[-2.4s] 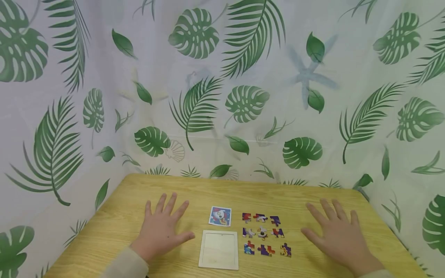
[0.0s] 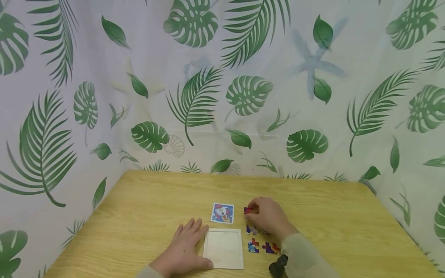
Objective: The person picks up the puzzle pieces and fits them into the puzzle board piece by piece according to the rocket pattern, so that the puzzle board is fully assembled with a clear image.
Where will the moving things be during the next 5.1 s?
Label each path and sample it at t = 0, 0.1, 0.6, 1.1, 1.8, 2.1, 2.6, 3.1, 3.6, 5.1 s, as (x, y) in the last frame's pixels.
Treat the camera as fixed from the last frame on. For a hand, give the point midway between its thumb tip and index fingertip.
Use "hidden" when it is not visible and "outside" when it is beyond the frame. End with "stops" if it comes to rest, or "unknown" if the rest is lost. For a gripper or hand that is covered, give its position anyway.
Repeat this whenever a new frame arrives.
red and purple corner puzzle piece: (249, 211) (246, 214) (217, 230) (213, 234) stops
right hand: (251, 206) (249, 209) (223, 225) (218, 229) (222, 234) (222, 234) (223, 230) (244, 214) (271, 201) (270, 208)

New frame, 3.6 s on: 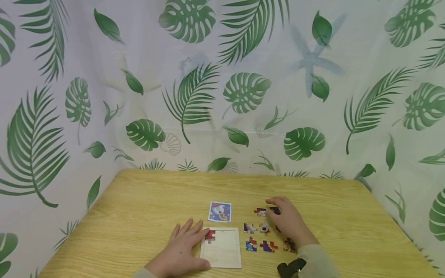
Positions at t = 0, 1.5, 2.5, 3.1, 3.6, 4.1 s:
red, white and purple edge puzzle piece: (261, 212) (262, 212) (222, 232) stops
right hand: (268, 200) (267, 206) (232, 224) (230, 226) (229, 228) (230, 231)

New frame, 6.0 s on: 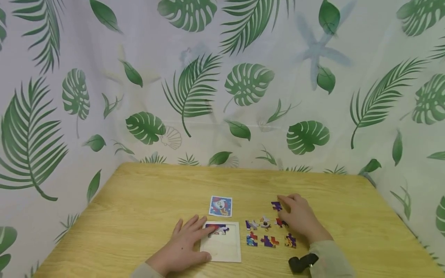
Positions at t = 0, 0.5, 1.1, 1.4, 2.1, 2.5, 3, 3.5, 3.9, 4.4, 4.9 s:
dark purple corner puzzle piece: (277, 205) (277, 206) (278, 209) (269, 209) (240, 222) (230, 228) stops
right hand: (280, 198) (278, 200) (279, 203) (271, 203) (243, 216) (236, 223) (236, 224) (235, 226) (236, 225) (238, 225) (267, 201)

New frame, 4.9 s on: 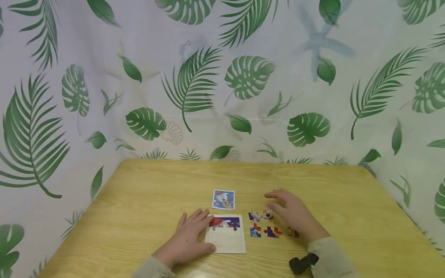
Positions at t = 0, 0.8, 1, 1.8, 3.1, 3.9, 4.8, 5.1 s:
purple and white edge puzzle piece: (254, 216) (254, 216) (254, 216) (256, 216) (214, 231) stops
right hand: (269, 194) (261, 208) (259, 210) (262, 209) (224, 225) (225, 228) stops

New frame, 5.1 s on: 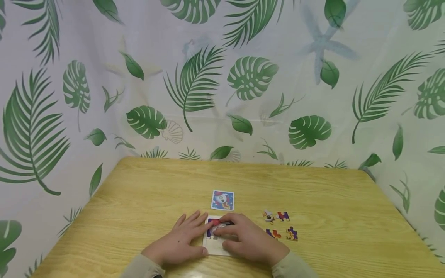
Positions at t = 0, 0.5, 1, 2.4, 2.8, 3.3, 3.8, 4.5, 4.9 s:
right hand: (224, 230) (227, 225) (242, 210) (272, 208) stops

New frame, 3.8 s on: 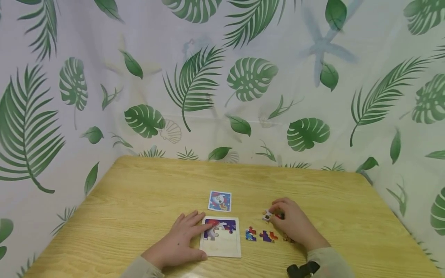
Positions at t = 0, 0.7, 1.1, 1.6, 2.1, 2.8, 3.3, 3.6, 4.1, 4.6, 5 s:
white puzzle piece with dark porthole: (268, 216) (266, 218) (265, 217) (254, 219) (227, 230) (221, 235) stops
right hand: (272, 208) (271, 210) (271, 211) (261, 213) (238, 224) (231, 227) (230, 227) (231, 226) (232, 225) (240, 215) (264, 205)

